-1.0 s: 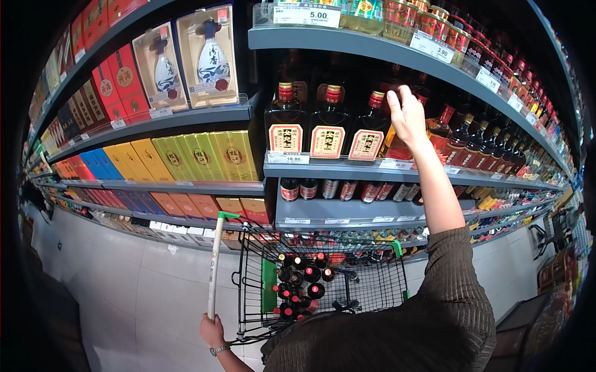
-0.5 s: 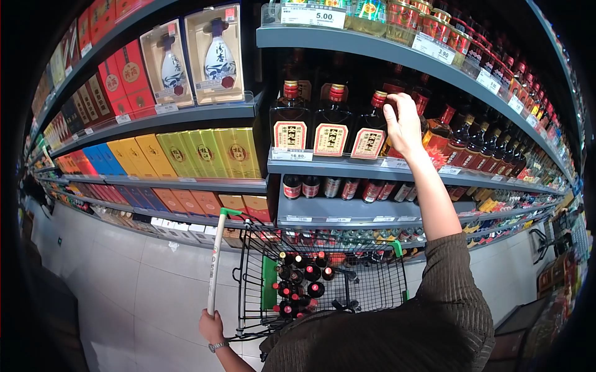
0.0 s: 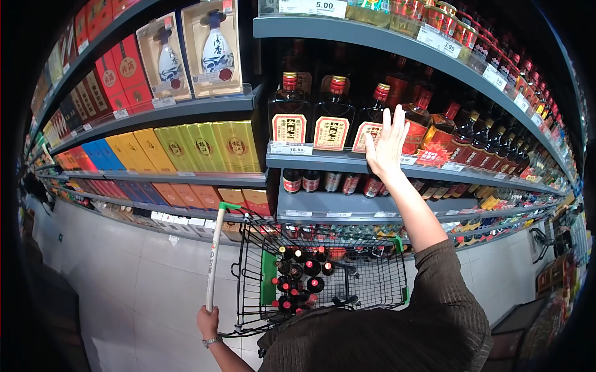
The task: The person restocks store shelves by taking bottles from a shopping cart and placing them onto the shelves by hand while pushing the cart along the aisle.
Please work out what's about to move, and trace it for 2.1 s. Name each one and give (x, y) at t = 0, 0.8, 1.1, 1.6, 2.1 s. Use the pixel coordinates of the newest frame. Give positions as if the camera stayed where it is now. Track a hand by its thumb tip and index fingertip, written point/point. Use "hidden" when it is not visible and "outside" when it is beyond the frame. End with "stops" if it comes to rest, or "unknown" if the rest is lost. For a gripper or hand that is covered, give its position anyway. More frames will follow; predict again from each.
right hand: (367, 134)/(388, 108) (342, 215)/(351, 192) (361, 301)/(365, 287) (366, 316)/(376, 303) (365, 318)/(374, 306)

